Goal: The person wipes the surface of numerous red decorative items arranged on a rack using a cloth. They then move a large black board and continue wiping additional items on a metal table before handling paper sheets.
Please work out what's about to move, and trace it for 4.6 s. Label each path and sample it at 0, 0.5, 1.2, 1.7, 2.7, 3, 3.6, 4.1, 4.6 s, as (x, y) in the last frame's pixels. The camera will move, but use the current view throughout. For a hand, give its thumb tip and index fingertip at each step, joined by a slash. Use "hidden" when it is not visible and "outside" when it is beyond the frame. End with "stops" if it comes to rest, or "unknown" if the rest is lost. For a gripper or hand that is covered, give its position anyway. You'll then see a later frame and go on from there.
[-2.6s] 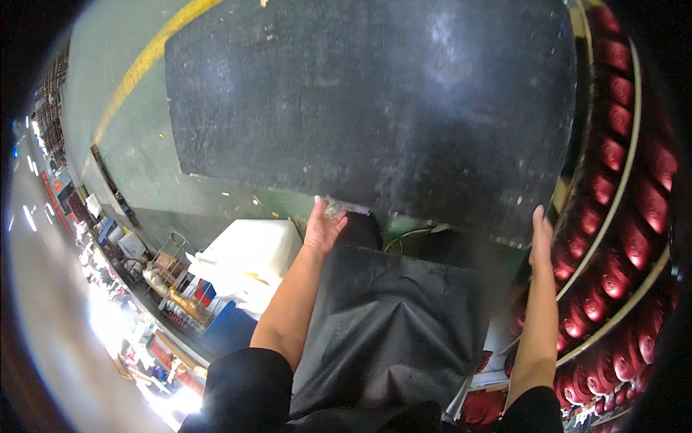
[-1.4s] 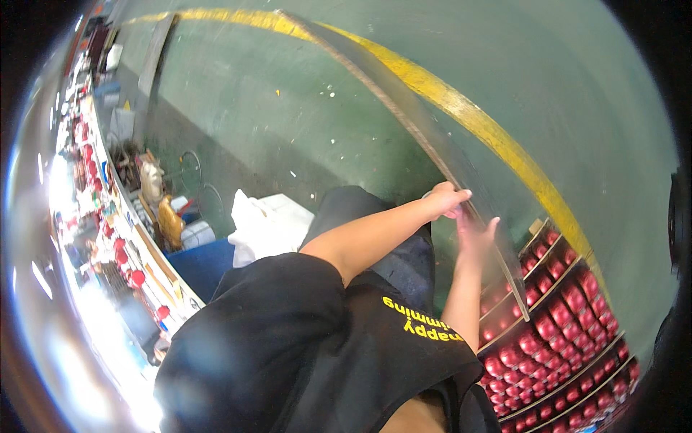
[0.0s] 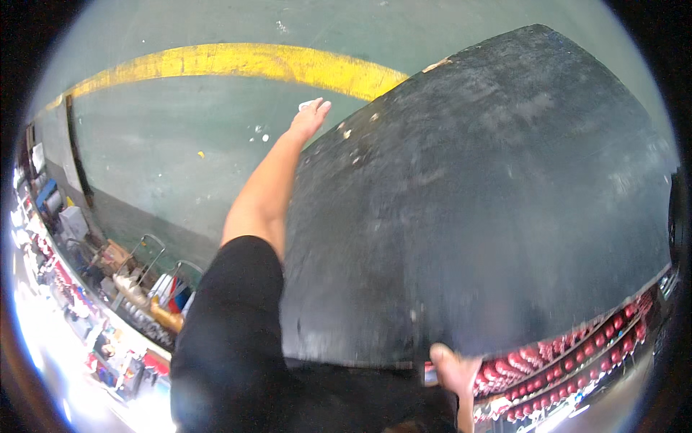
large black board: (476, 216) (431, 208) (507, 275) (504, 365) (527, 334) (526, 329) (526, 331) (531, 330) (540, 316)
right hand: (432, 348)/(457, 316) (438, 344)/(451, 321) (430, 408)/(435, 395) outside/(411, 422) (445, 414)/(447, 402) (437, 415)/(439, 403) (438, 410)/(439, 397) stops

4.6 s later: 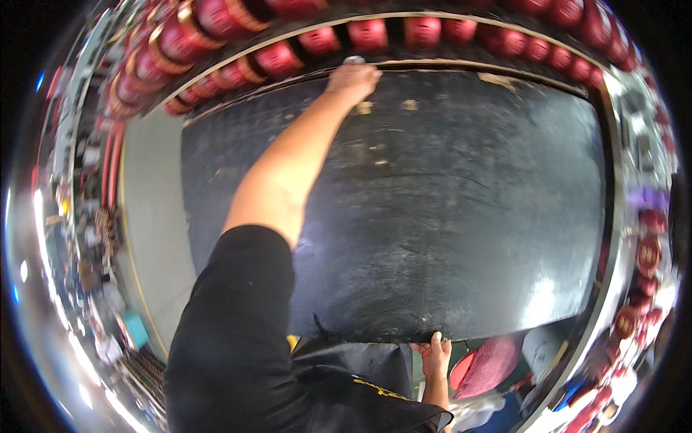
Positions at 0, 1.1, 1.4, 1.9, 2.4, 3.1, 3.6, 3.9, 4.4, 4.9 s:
large black board: (395, 200) (406, 202) (404, 199) (394, 200) (390, 197) (421, 176) (400, 171) stops
dark purple cloth: hidden hidden hidden hidden hidden (589, 366) (589, 366) (589, 366) (580, 365) (617, 315)
round red bottle: (652, 220) (652, 220) (652, 220) (652, 220) (652, 220) (652, 220) (652, 220) (652, 220) (649, 232) (642, 275)
left hand: (380, 75)/(371, 77) (380, 69)/(373, 70) (378, 68)/(372, 67) (360, 204)/(345, 159) (330, 238)/(313, 199) (332, 229)/(329, 195) (667, 242)/(667, 227) (663, 243)/(667, 220) (663, 230)/(662, 220) (661, 260)/(660, 251)
right hand: (438, 332)/(434, 328) (429, 332)/(423, 329) (427, 330)/(423, 329) (438, 331)/(459, 301) (440, 318)/(452, 282) (432, 317)/(451, 295) (566, 377)/(578, 377) (567, 366)/(582, 366) (581, 378)/(582, 372) (616, 327)/(622, 321)

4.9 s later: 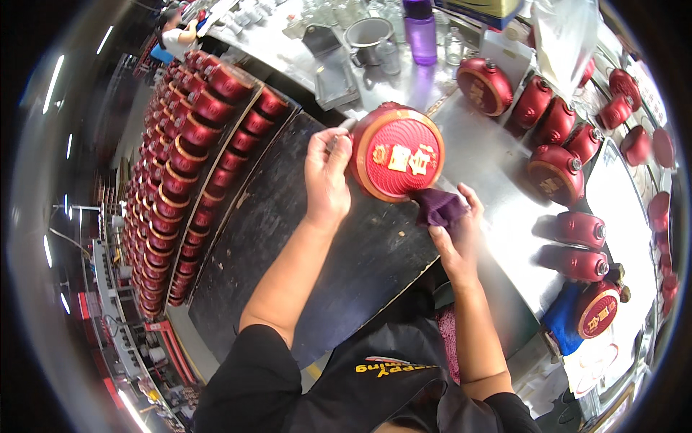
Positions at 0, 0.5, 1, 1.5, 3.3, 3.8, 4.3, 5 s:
dark purple cloth: (438, 207) (335, 233) (299, 312) (310, 307) (301, 322) (460, 317) (489, 252) (347, 229)
round red bottle: (396, 153) (255, 282) (185, 332) (178, 334) (183, 320) stops
round red bottle: (484, 87) (484, 87) (484, 87) (484, 87) (484, 87) (488, 91) (474, 98) (216, 284)
left hand: (343, 138)/(344, 130) (232, 289)/(228, 280) (179, 334)/(176, 333) (170, 333)/(170, 334) (221, 209)/(226, 201) (496, 70)/(491, 58) (460, 68)/(447, 63) (228, 258)/(229, 253)
right hand: (435, 226)/(447, 205) (320, 248)/(324, 235) (299, 322)/(295, 312) (304, 317)/(300, 307) (304, 331)/(306, 320) (453, 321)/(462, 317) (498, 254)/(501, 243) (325, 246)/(334, 230)

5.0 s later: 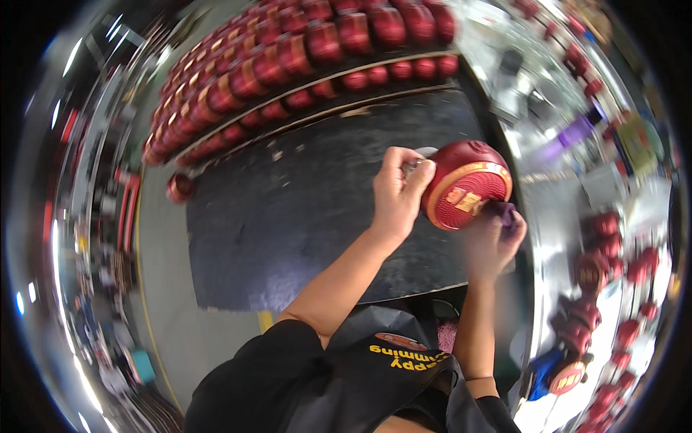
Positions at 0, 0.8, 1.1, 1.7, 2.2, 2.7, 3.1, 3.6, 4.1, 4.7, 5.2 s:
dark purple cloth: (497, 214) (325, 250) (323, 244) (374, 273) (504, 322) (509, 339) (548, 304) (505, 250) (300, 222) (223, 254) (227, 251)
round red bottle: (467, 185) (186, 222) (189, 219) (186, 221) hidden hidden hidden (181, 224) stops
round red bottle: (605, 223) (605, 223) (605, 223) (605, 223) (605, 223) (606, 222) (593, 215) (494, 218) (231, 221) (176, 264) (171, 267)
left hand: (429, 164)/(420, 159) (169, 216)/(167, 222) (173, 213)/(170, 218) (180, 203)/(169, 204) (597, 214)/(597, 209) (617, 222)/(616, 213) (593, 193)/(592, 189) (483, 202)/(486, 189) (229, 218)/(226, 203) (175, 269)/(173, 265) (177, 272)/(173, 268)
right hand: (493, 217)/(508, 210) (321, 240)/(333, 235) (318, 237)/(329, 232) (371, 273)/(382, 267) (503, 321)/(512, 313) (511, 335)/(514, 335) (558, 303)/(553, 296) (521, 238)/(523, 230) (299, 217)/(303, 200) (221, 252)/(220, 239) (223, 246)/(224, 239)

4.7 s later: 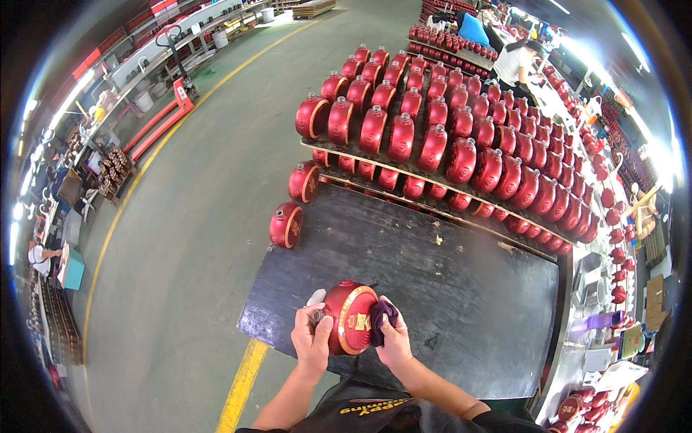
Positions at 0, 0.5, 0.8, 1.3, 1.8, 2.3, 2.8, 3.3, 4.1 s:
dark purple cloth: (382, 319) (370, 311) (382, 322) (403, 340) (414, 347) (420, 351) (432, 361) (463, 390) outside
round red bottle: (349, 318) (335, 316) (303, 308) (282, 302) (268, 282) (268, 271) stops
left hand: (328, 317)/(321, 306) (321, 317)/(310, 307) (293, 307)/(285, 297) (281, 302)/(274, 293) (265, 276)/(258, 270) (263, 267)/(256, 259) (259, 266)/(250, 253) (428, 295)/(431, 288) (578, 409)/(581, 405)
right hand: (381, 317)/(382, 299) (370, 304)/(368, 295) (384, 315)/(381, 309) (403, 331)/(402, 325) (415, 337)/(414, 331) (423, 341)/(422, 336) (433, 353)/(434, 347) (467, 388)/(464, 383) outside

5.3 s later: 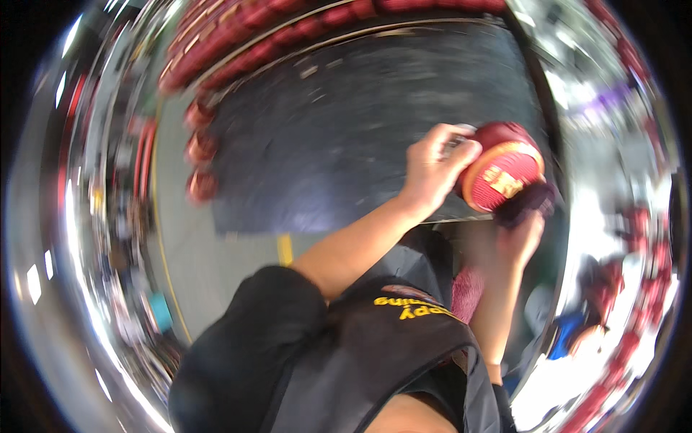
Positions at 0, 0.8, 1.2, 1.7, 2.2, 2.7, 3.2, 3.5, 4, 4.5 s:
dark purple cloth: (526, 204) (369, 181) (375, 185) (396, 193) (475, 229) (576, 256) (575, 257) (586, 247) (551, 193) (431, 149)
round red bottle: (501, 168) (211, 222) (210, 219) stops
round red bottle: (637, 210) (637, 210) (637, 210) (637, 210) (637, 210) (632, 214) (630, 208) (618, 194) (560, 147) (399, 106)
left hand: (474, 146)/(471, 135) (204, 220)/(200, 222) (203, 216)/(201, 219) (206, 216)/(197, 218) (377, 112)/(382, 103) (641, 217)/(644, 204) (643, 211)/(644, 203) (629, 168)/(629, 167) (558, 124)/(559, 113) (359, 86)/(367, 76)
right hand: (541, 197)/(534, 184) (365, 166)/(370, 165) (371, 170)/(378, 172) (395, 176)/(400, 176) (480, 223)/(482, 217) (573, 252)/(584, 252) (573, 254)/(580, 256) (594, 252)/(589, 245) (562, 182)/(563, 173) (433, 129)/(437, 116)

